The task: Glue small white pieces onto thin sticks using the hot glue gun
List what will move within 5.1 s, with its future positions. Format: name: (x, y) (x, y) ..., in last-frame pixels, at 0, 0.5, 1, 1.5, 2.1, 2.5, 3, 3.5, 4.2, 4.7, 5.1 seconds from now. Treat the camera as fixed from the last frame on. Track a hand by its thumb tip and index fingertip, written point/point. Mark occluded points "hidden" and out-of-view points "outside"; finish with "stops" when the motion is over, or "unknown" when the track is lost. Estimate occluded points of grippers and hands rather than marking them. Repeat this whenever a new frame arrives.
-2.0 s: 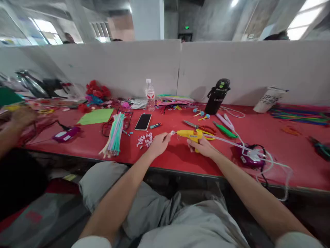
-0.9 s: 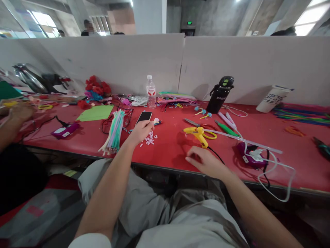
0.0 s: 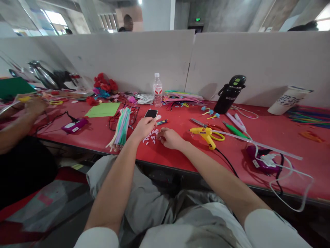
thin stick with pale pink flower head: (158, 118) (158, 118) (157, 118) (157, 119) (163, 121) (174, 125) (174, 125) (174, 125) (175, 127) stops
small white petal piece: hidden hidden hidden hidden (167, 133) (176, 131) (175, 130) (175, 131) (178, 127) stops
left hand: (157, 120)/(156, 127) (158, 119)/(157, 127) (157, 120)/(156, 127) (157, 120)/(157, 127) (161, 122)/(162, 129) (173, 128)/(171, 135) (173, 128)/(170, 135) (173, 127)/(170, 136) (174, 130)/(172, 137) stops
right hand: (163, 139)/(157, 140) (152, 141)/(154, 140) (157, 134)/(160, 135) (159, 137)/(156, 136) (166, 135)/(167, 137) (174, 133)/(178, 137) (175, 130)/(177, 136) (176, 131)/(177, 133) (180, 128)/(180, 130) (180, 128)/(180, 130) (181, 127)/(182, 126)

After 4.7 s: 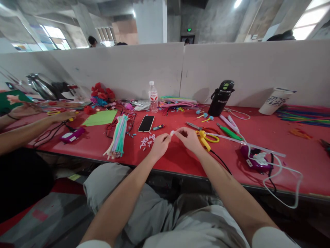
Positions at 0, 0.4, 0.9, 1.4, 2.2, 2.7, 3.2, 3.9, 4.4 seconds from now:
yellow hot glue gun: (202, 136) (202, 136) (202, 136) (202, 136) (198, 136) (190, 134) stops
right hand: (175, 133)/(176, 135) (176, 132)/(178, 131) (176, 134)/(176, 135) (176, 134)/(176, 135) (204, 146)/(211, 143) (186, 139)/(187, 142) (186, 140)/(188, 145) stops

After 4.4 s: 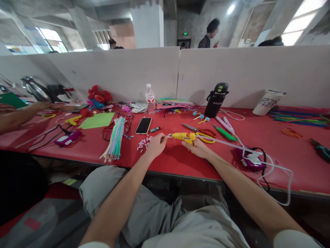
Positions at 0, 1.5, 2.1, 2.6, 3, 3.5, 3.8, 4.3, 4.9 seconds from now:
yellow hot glue gun: (186, 138) (195, 135) stops
thin stick with pale pink flower head: (169, 136) (149, 127) (149, 128) (150, 129) (160, 129) (164, 129) (164, 129) (163, 130) (166, 132)
left hand: (167, 137)/(166, 141) (147, 129)/(147, 132) (147, 131)/(145, 135) (148, 132)/(146, 135) (159, 132)/(159, 136) (163, 132)/(164, 137) (165, 133)/(164, 139) (164, 134)/(162, 139) (165, 137)/(165, 139)
right hand: (182, 143)/(186, 147) (194, 143)/(201, 143) (151, 147)/(150, 145) (152, 143)/(151, 144) (165, 134)/(166, 139) (166, 133)/(167, 138) (166, 133)/(165, 139) (169, 134)/(170, 135) (170, 133)/(170, 135)

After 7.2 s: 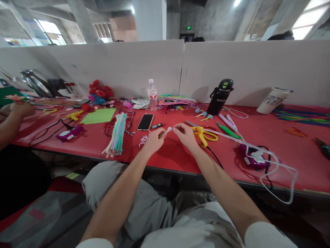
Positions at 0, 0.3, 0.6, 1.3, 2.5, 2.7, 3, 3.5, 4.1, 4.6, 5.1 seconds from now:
yellow hot glue gun: (199, 132) (199, 132) (199, 132) (199, 132) (199, 132) (199, 132) (197, 133) (192, 132) (188, 135) stops
right hand: (173, 129)/(174, 129) (171, 130)/(172, 130) (171, 130)/(172, 130) (170, 131)/(173, 131) (177, 129)/(175, 133) (183, 144)/(190, 151) (201, 142)/(208, 144) (188, 137)/(187, 137) (184, 140)/(186, 145) stops

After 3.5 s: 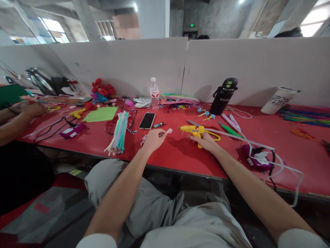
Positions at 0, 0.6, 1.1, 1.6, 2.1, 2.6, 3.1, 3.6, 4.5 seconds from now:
thin stick with pale pink flower head: (169, 132) (171, 133) (171, 132) (171, 133) (171, 133) (170, 131) (156, 123) (155, 124) (152, 123)
left hand: (169, 133)/(167, 136) (169, 134)/(169, 137) (169, 134)/(168, 137) (168, 135)/(168, 138) (168, 134)/(167, 138) (167, 133)/(167, 137) (153, 125)/(152, 129) (152, 125)/(152, 129) (149, 125)/(149, 128)
right hand: (189, 136)/(189, 136) (185, 139)/(188, 144) (185, 140)/(187, 144) (185, 140)/(185, 143) (185, 140)/(185, 142) (187, 138)/(186, 139) (195, 139)/(199, 137) (170, 149)/(168, 151) (152, 140)/(150, 138)

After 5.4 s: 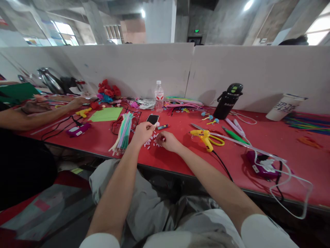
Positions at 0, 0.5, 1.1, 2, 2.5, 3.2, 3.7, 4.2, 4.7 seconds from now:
thin stick with pale pink flower head: (157, 125) (157, 125) (166, 124) (172, 127) (172, 126) (173, 128) stops
small white petal piece: hidden hidden (170, 132) (173, 131) (175, 131) stops
left hand: (154, 126)/(154, 130) (155, 127)/(154, 131) (165, 127)/(165, 132) (171, 131)/(170, 135) (170, 131)/(170, 134) (171, 132)/(171, 135) stops
right hand: (158, 141)/(157, 141) (161, 138)/(160, 138) (171, 132)/(171, 134) (174, 132)/(173, 134) (176, 131)/(176, 133) stops

